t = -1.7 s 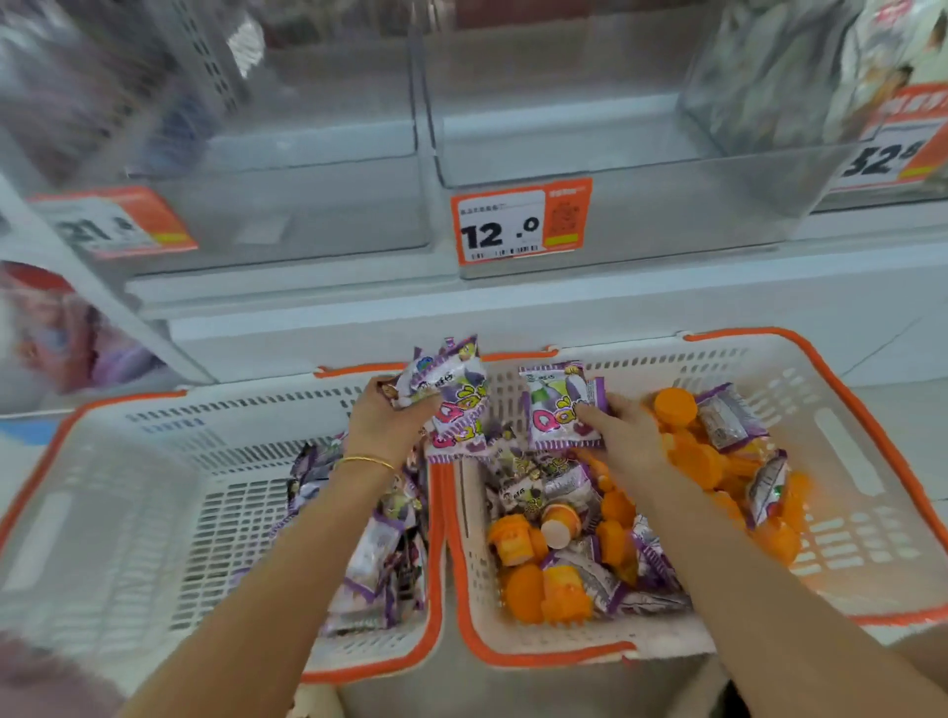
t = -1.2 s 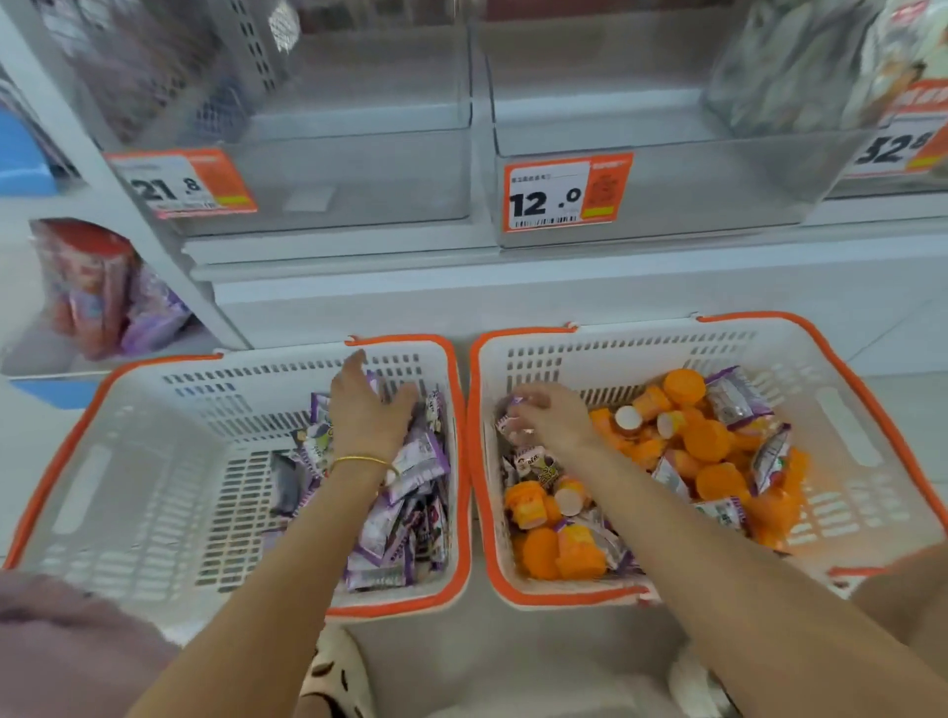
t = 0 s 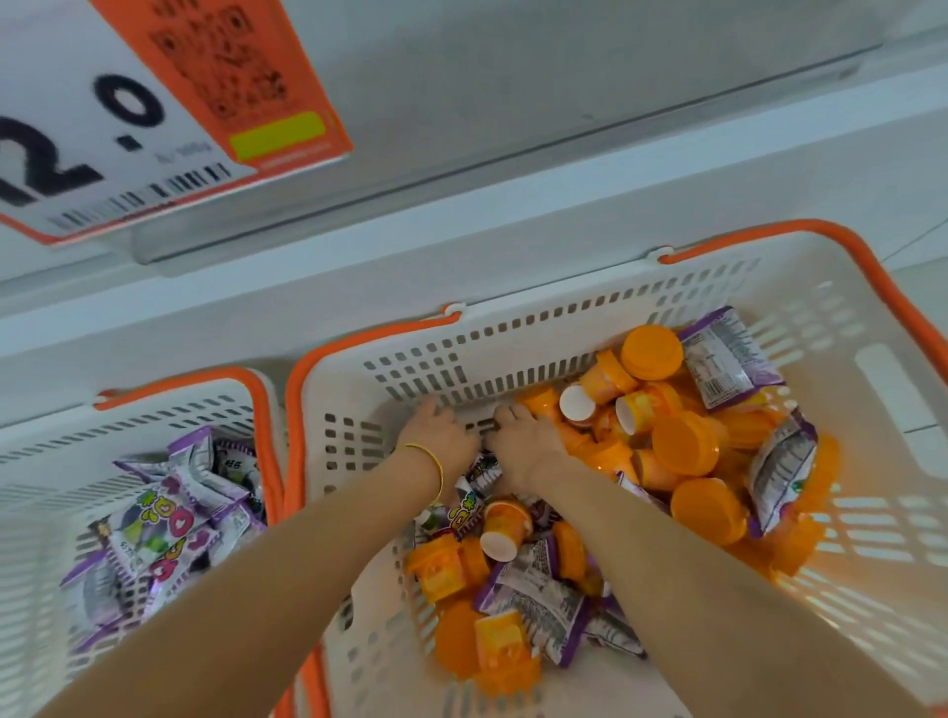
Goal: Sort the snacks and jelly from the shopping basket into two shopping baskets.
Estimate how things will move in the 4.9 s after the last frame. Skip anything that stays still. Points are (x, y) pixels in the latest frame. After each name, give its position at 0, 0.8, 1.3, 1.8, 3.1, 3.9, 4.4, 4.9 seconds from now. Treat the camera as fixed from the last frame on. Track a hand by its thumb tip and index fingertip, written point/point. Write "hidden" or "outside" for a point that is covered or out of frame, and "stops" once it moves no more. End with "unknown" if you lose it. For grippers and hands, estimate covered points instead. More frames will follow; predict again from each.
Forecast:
bunch of purple candy packets: (459, 496) (352, 425) (263, 450) (167, 586) stops
bunch of purple candy packets: hidden (456, 469) (476, 416) (172, 504) stops
bunch of purple candy packets: hidden hidden hidden hidden (483, 486) (498, 458) (448, 459) (447, 463)
bunch of purple candy packets: (536, 604) (536, 604) (536, 604) (536, 604) (536, 604) (536, 604) (536, 604) (545, 587)
left hand: (459, 488)/(461, 439) (351, 445)/(311, 399) (216, 478)/(187, 491) outside (464, 519)/(454, 488) (436, 458)/(451, 429) (412, 463)/(390, 419) (411, 468)/(389, 430)
right hand: (487, 479)/(483, 431) (467, 482)/(474, 464) (438, 444)/(482, 461) (20, 558)/(104, 451) (498, 470)/(514, 465) (503, 452)/(523, 463) (503, 551)/(531, 522) (497, 594)/(521, 534)

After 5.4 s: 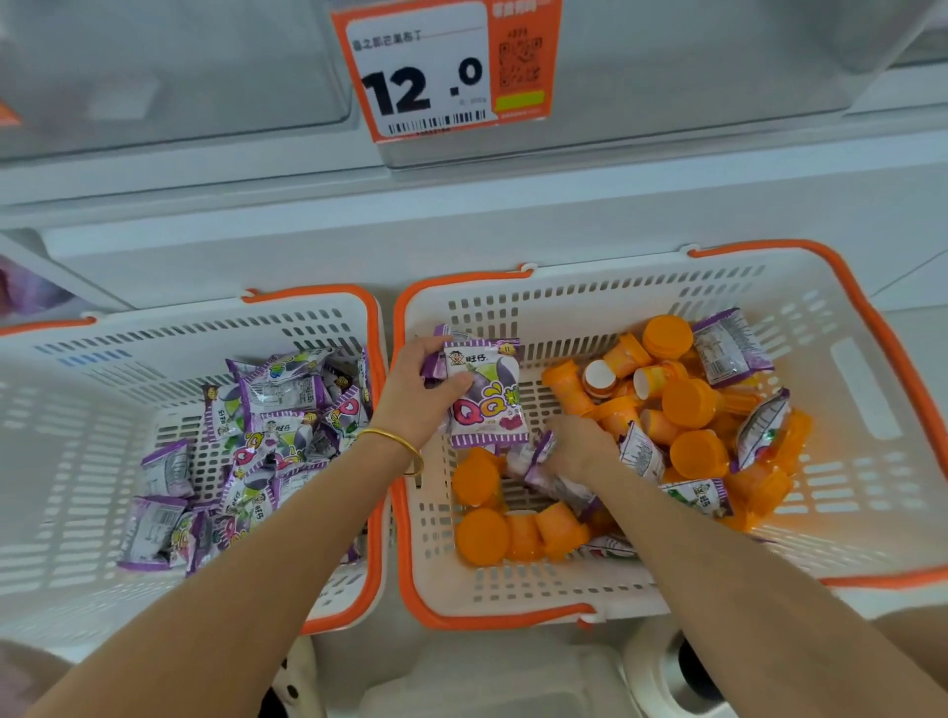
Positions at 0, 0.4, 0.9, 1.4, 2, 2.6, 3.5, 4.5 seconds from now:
bunch of purple candy packets: (483, 391) (420, 364) (271, 428) stops
bunch of purple candy packets: (551, 471) (556, 379) (331, 415) (214, 500) (214, 500) (214, 500) hidden hidden
bunch of purple candy packets: hidden hidden hidden hidden hidden (618, 404) (708, 453) (686, 492)
bunch of purple candy packets: hidden hidden hidden (637, 504) (637, 504) (637, 504) (628, 490) (604, 494)
left hand: (469, 371)/(451, 342) (390, 359)/(370, 330) (184, 386)/(164, 363) (476, 414)/(472, 363) (466, 432)/(461, 396) (463, 434)/(460, 393) (640, 498)/(584, 439) (604, 551)/(601, 521)
right hand: (539, 466)/(550, 449) (531, 359)/(565, 324) (277, 380)/(316, 352) (579, 418)/(573, 408) (560, 458)/(554, 463) (638, 368)/(638, 376) (732, 400)/(737, 415) (693, 522)/(693, 496)

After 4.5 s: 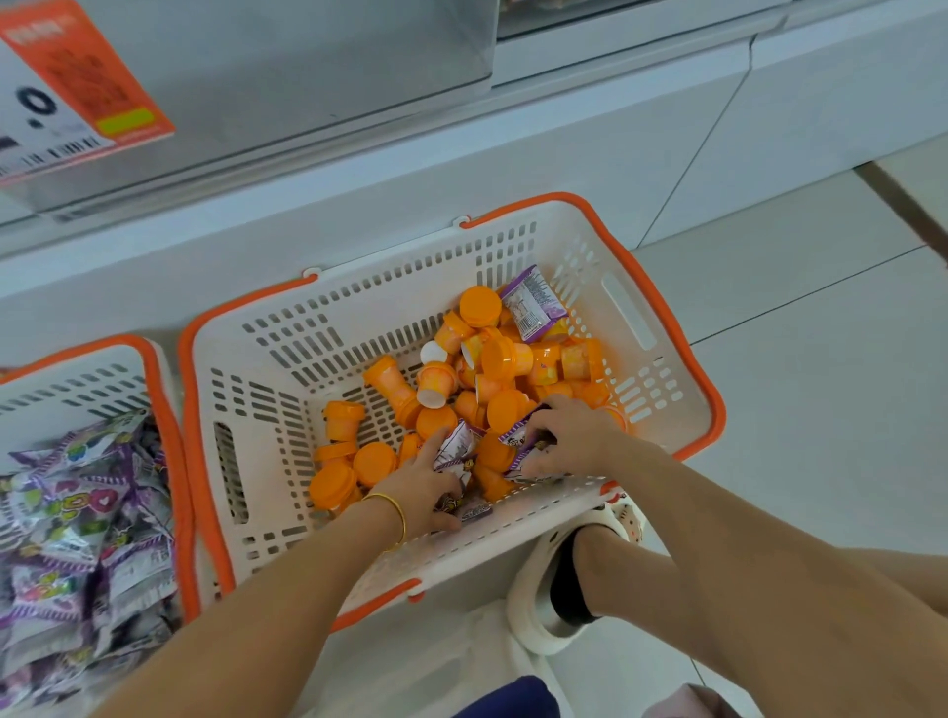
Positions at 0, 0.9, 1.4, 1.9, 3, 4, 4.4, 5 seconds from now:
bunch of purple candy packets: (524, 441) (406, 379) (50, 515) hidden hidden hidden hidden hidden
bunch of purple candy packets: (456, 466) (287, 418) outside hidden hidden hidden hidden hidden
purple candy packet: (533, 303) (533, 303) (533, 303) (527, 298) (271, 403) hidden hidden hidden
left hand: (459, 519)/(457, 492) (260, 428)/(240, 442) outside (334, 376)/(345, 345) (232, 389)/(218, 392) (458, 403)/(462, 364) (391, 390)/(376, 384) (442, 404)/(443, 389)
right hand: (522, 468)/(523, 444) (383, 346)/(403, 315) outside/(76, 396) (504, 338)/(513, 326) (240, 445)/(252, 420) (493, 332)/(501, 325) (446, 403)/(453, 403) (471, 337)/(464, 314)

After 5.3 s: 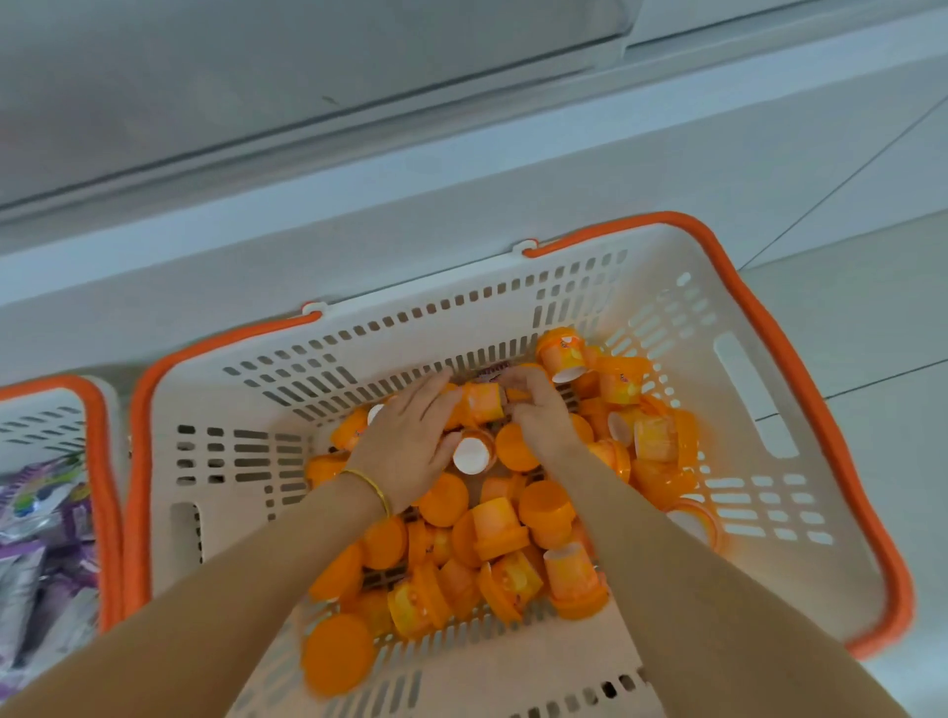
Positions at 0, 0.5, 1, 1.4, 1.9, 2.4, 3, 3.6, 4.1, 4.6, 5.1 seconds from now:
white basket with orange handles: (52, 533) (52, 533) (52, 533) (52, 533) (52, 533) (52, 533) (52, 533) (52, 533) (52, 533) (21, 574) outside
purple candy packet: (492, 372) (486, 386) (481, 395) (419, 430) (27, 508) (44, 544) stops
left hand: (466, 427)/(456, 385) (467, 480)/(475, 437) (435, 444)/(437, 413) (371, 446)/(359, 410) outside (371, 556)/(369, 477) (465, 539)/(478, 451) unknown
right hand: (520, 414)/(505, 379) (512, 395)/(511, 367) (490, 388)/(494, 373) (420, 400)/(438, 389) (192, 495)/(212, 498) (578, 495)/(601, 460) (513, 451)/(514, 415) unknown

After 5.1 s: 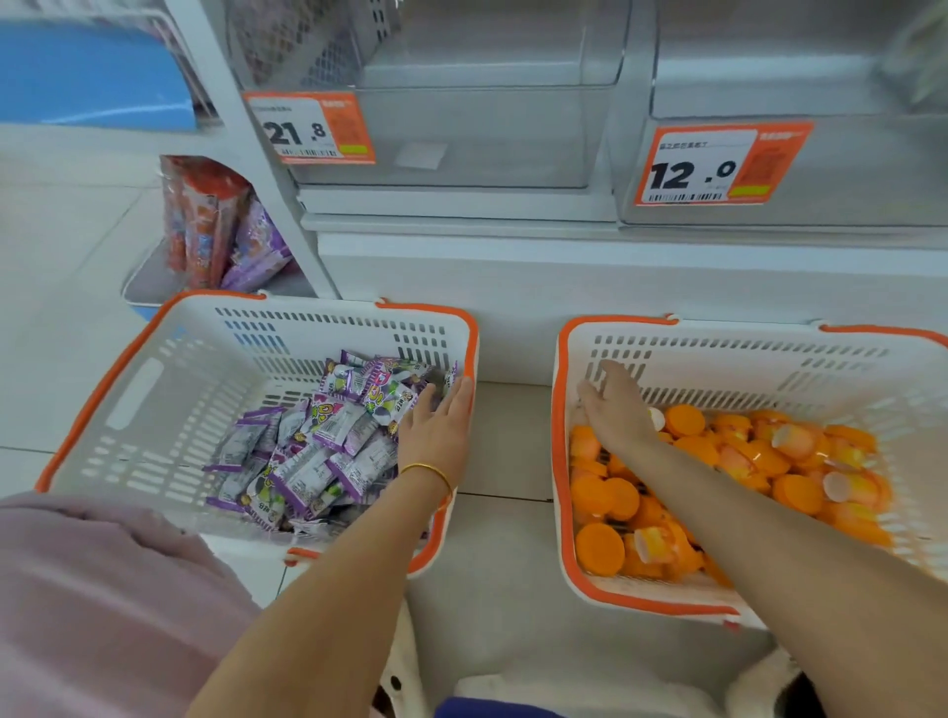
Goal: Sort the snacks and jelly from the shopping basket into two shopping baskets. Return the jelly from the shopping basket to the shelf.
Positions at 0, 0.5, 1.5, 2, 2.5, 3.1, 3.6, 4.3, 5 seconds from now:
white basket with orange handles: (274, 429) (218, 407) (360, 394) stops
orange jelly cup: hidden hidden hidden hidden hidden hidden hidden (845, 306) (775, 103)
orange jelly cup: hidden hidden hidden (650, 409) (641, 426) (638, 428) (632, 426) (822, 326) (754, 142)
orange jelly cup: hidden hidden hidden hidden hidden hidden (665, 485) (866, 353) (829, 93)
orange jelly cup: hidden hidden hidden hidden hidden (702, 457) (758, 434) (890, 380) (871, 131)
left hand: (443, 423)/(462, 368) (401, 392)/(399, 357) (774, 108)/(808, 81) (650, 398)/(649, 377) (671, 443)/(636, 411) (655, 448)/(638, 414) (647, 446)/(636, 406) (855, 379)/(849, 308) (751, 165)/(784, 119)
right hand: (584, 378)/(598, 359) (618, 382)/(629, 367) (863, 138)/(841, 118) (681, 442)/(688, 417) (680, 456)/(697, 433) (697, 447)/(705, 430) (648, 500)/(663, 457) (842, 375)/(842, 370) (800, 121)/(824, 112)

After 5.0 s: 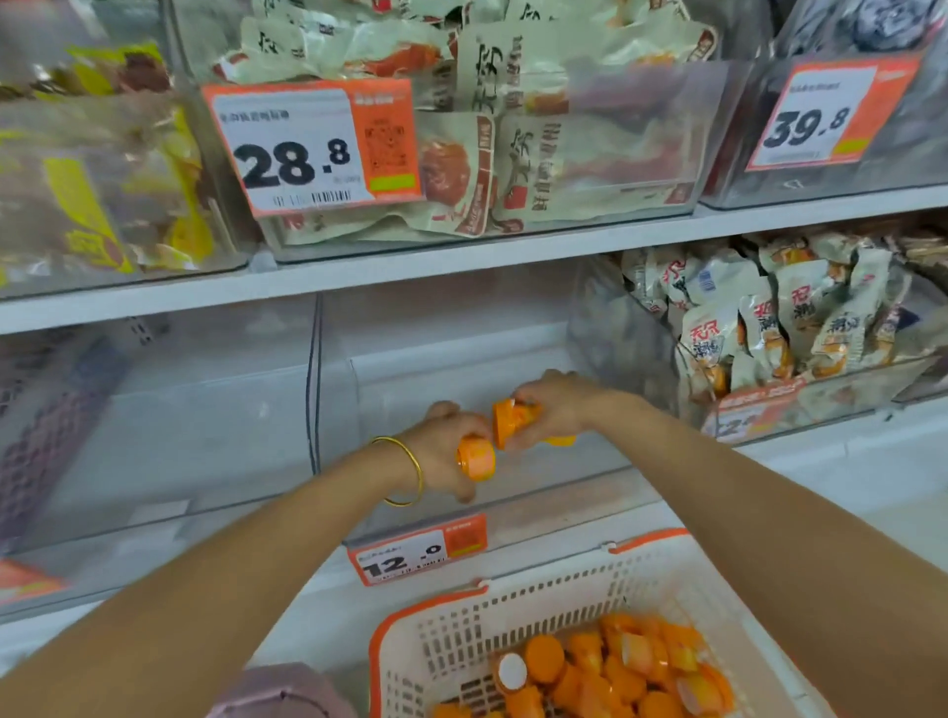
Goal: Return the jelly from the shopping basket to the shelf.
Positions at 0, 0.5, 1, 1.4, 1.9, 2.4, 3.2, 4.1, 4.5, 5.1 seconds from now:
orange jelly cup: (462, 468) (433, 476) (394, 514) stops
orange jelly cup: (477, 456) (459, 444) (455, 447) (448, 487) (456, 503) stops
orange jelly cup: (514, 422) (521, 442) (517, 459) (509, 471) (518, 493) stops
orange jelly cup: (558, 435) (581, 446) (575, 456) (566, 465) (577, 482) stops
handful of orange jelly cups: hidden hidden hidden hidden hidden hidden (543, 659) (574, 652) (615, 620) (476, 406)
handful of orange jelly cups: hidden hidden hidden hidden hidden hidden (583, 662) (644, 688) (732, 676) (554, 395)
left hand: (473, 494)/(494, 434) (448, 499)/(450, 434) (420, 496)/(403, 474) (462, 467)/(472, 459) (466, 469)/(469, 457) (563, 660)/(571, 642) (550, 674)/(548, 619) (587, 648)/(562, 607) (618, 566)/(628, 590) (505, 378)/(495, 366)
right hand: (502, 444)/(524, 418) (529, 458)/(540, 443) (515, 461)/(513, 436) (518, 466)/(524, 470) (515, 448)/(513, 459) (626, 617)/(614, 612) (559, 695)/(571, 660) (635, 670)/(646, 645) (753, 699)/(684, 597) (539, 397)/(544, 367)

